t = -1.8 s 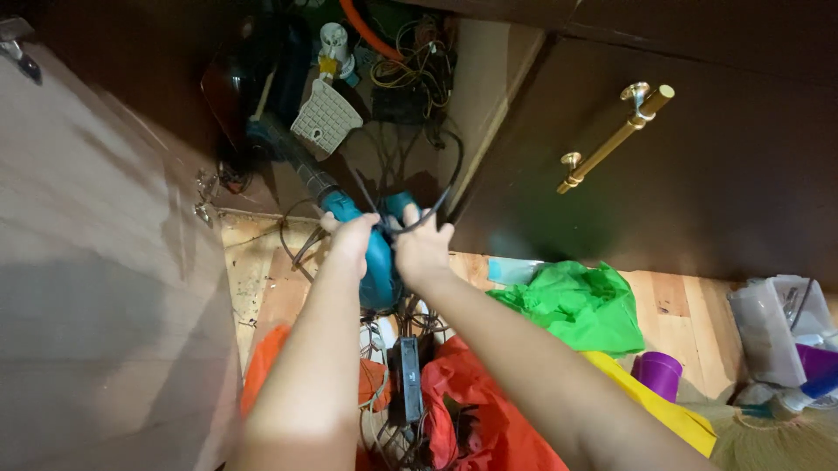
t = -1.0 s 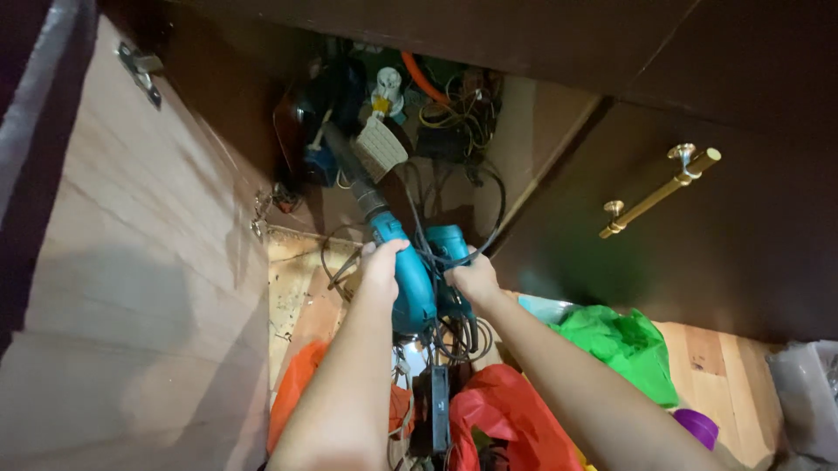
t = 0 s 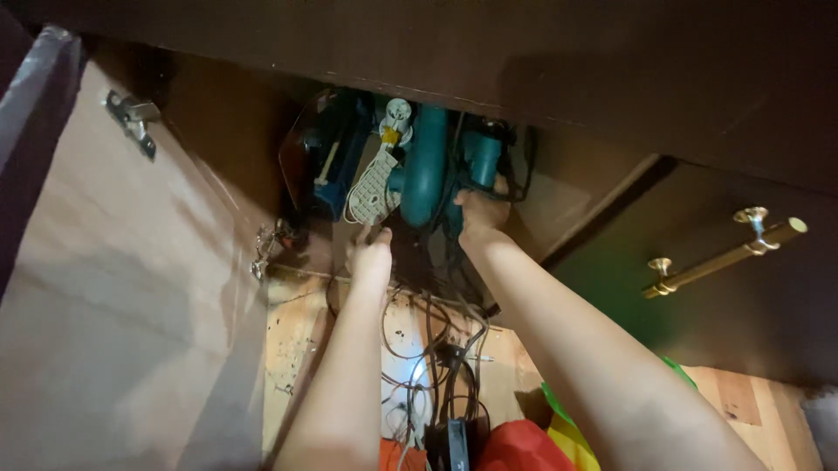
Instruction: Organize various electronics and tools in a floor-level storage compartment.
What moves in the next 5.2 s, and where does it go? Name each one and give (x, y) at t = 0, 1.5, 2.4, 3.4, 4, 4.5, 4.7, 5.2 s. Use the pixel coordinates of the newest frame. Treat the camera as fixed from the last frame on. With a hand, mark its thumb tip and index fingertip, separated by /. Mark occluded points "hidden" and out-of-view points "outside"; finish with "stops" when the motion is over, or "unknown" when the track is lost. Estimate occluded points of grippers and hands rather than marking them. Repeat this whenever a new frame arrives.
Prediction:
teal power drill: (479, 170) (476, 222) (499, 180) (493, 177) (481, 176) (495, 167) (487, 171) (490, 162)
brown power cord with black plug: (426, 340) (418, 314) (405, 309) (370, 310) (396, 324) stops
left hand: (391, 228)/(370, 226) (417, 271)/(395, 256) (422, 251)/(439, 254) (367, 318)/(353, 329) (447, 258)/(441, 253) (440, 223)/(437, 229) (444, 224)/(434, 230) (453, 214)/(447, 218)
right hand: (458, 195)/(478, 183) (447, 240)/(459, 241) (477, 212)/(487, 204) (473, 207)/(478, 195) (452, 197)/(462, 192) (483, 183)/(495, 187) (467, 193)/(497, 192) (464, 208)/(488, 199)

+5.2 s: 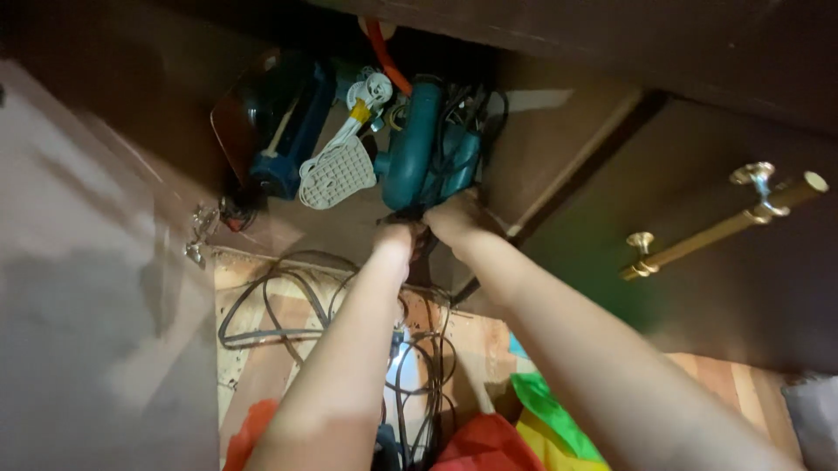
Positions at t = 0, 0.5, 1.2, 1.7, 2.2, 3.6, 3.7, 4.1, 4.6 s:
teal power drill: (456, 166) (467, 196) (478, 223) stops
black computer fan with bundled wires: (386, 449) (386, 449) (386, 449) outside outside (341, 454) (336, 454) (366, 409) (464, 416)
left hand: (420, 226)/(414, 230) (405, 246)/(394, 249) (409, 358)/(408, 348) outside/(388, 467) (381, 459)/(373, 435) (344, 350)/(362, 333) (347, 340)/(364, 325) (361, 296)/(376, 292) (465, 313)/(418, 286)
right hand: (430, 221)/(457, 209) (442, 266)/(461, 230) (483, 390)/(471, 377) (451, 450)/(439, 432) (442, 440)/(429, 419) (410, 326)/(412, 335) (421, 303)/(420, 319) (434, 282)/(425, 296) (463, 254)/(454, 233)

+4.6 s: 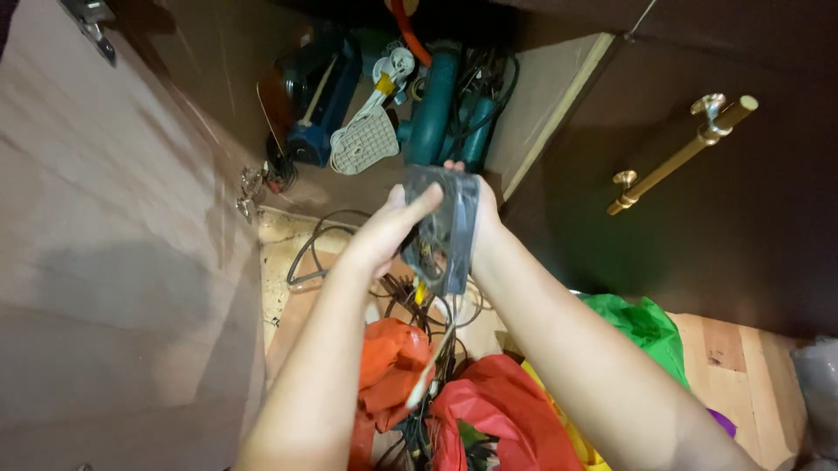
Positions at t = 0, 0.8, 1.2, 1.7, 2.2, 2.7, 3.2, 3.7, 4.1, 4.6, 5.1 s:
black computer fan with bundled wires: (440, 229) (396, 193) (354, 154) (318, 139) (331, 132) (393, 192) (384, 212) (341, 156) (344, 146) (329, 112) (339, 75)
left hand: (448, 179)/(419, 185) (357, 193)/(368, 196) (330, 166)/(318, 174) (299, 168)/(305, 169) (308, 157)/(314, 155) (371, 189)/(376, 181) (366, 208)/(381, 212) (315, 167)/(302, 174) (318, 155)/(312, 172) (329, 137)/(314, 144) (326, 144)/(326, 147)
right hand: (458, 171)/(452, 154) (440, 155)/(411, 167) (416, 171)/(384, 198) (358, 287)/(369, 252) (431, 194)/(431, 186) (436, 144)/(393, 169) (429, 145)/(378, 169) (396, 150)/(352, 177) (343, 186)/(351, 174) (335, 145)/(343, 146) (345, 75)/(363, 96)

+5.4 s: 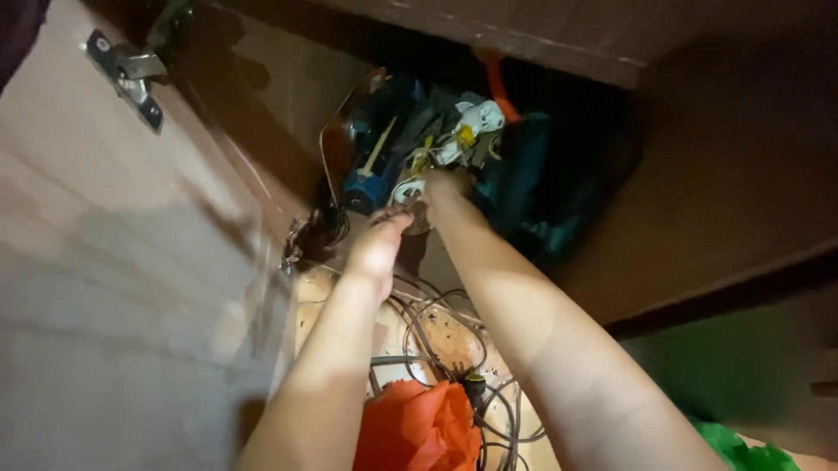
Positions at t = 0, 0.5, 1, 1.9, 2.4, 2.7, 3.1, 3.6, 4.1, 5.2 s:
black computer fan with bundled wires: (422, 135) (425, 220) stops
orange fabric bag: (416, 427) (416, 427) (416, 427) outside outside outside outside hidden hidden hidden
left hand: (407, 213)/(406, 210) (417, 209)/(415, 215) (460, 386)/(450, 356) outside outside outside outside outside outside/(468, 462) (445, 420)/(447, 420)
right hand: (424, 168)/(440, 175) (434, 209)/(436, 196) (457, 353)/(453, 325) outside/(362, 470) outside/(373, 447) outside outside outside outside (534, 441)/(533, 437)

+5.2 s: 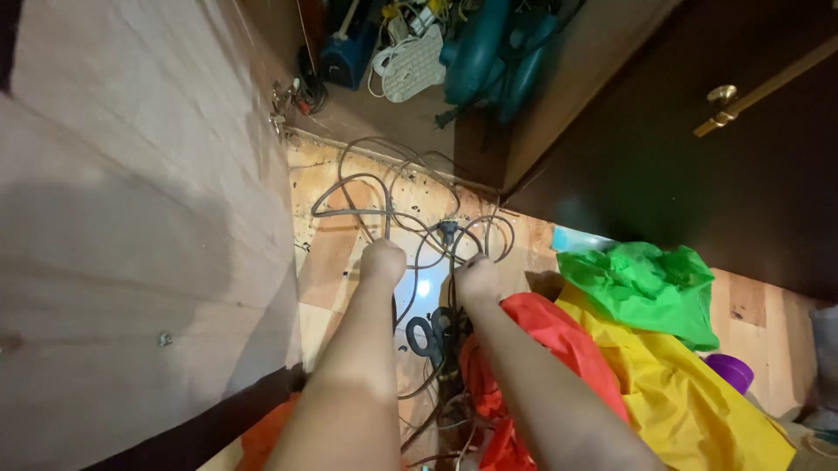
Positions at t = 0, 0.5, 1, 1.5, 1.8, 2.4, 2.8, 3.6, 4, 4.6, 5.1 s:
brown power cord with black plug: (412, 225) (425, 228) (447, 274) (510, 301) (483, 326) hidden hidden (500, 294) hidden hidden (511, 293)
left hand: (392, 254)/(395, 260) (394, 259)/(404, 256) (448, 208)/(449, 217) (506, 93)/(503, 115) (492, 26)/(491, 60) outside (411, 37)/(384, 75) (442, 63)/(447, 103) outside unknown
right hand: (466, 271)/(466, 272) (431, 277)/(432, 274) (464, 237)/(462, 234) (526, 143)/(494, 146) (472, 128)/(450, 133) (392, 274)/(384, 266) (451, 243)/(449, 266) (457, 119)/(458, 112) (385, 273)/(374, 302) (472, 234)/(440, 264) (506, 153)/(490, 135)

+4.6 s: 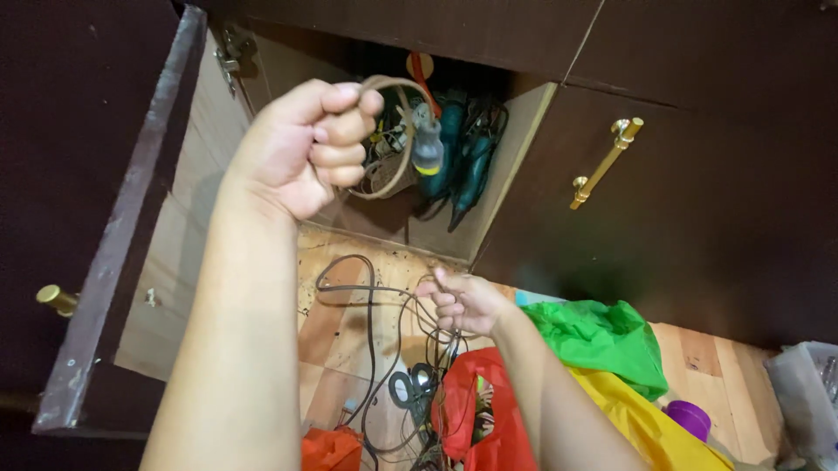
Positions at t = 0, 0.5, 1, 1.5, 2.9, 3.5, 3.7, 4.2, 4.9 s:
orange fabric bag: (330, 450) (330, 450) (330, 450) (330, 450) (330, 450) (330, 450) (330, 450) (330, 450) (396, 406)
brown power cord with black plug: (382, 196) (411, 246) (420, 225) (430, 168) (425, 217) (385, 161) (407, 182) (434, 207) (403, 140)
left hand: (347, 95)/(365, 107) (418, 190)/(420, 193) (451, 175)/(447, 194) (411, 80)/(420, 114) (449, 200)/(445, 197) (357, 81)/(364, 100) (390, 114)/(381, 138) (480, 222)/(451, 216) (397, 91)/(401, 104)
right hand: (443, 266)/(424, 287) (459, 216)/(451, 206) (444, 205)/(451, 188) (418, 291)/(410, 280) (467, 201)/(450, 206) (416, 299)/(411, 315) (451, 244)/(447, 262) (464, 212)/(461, 196) (421, 352)/(402, 346)

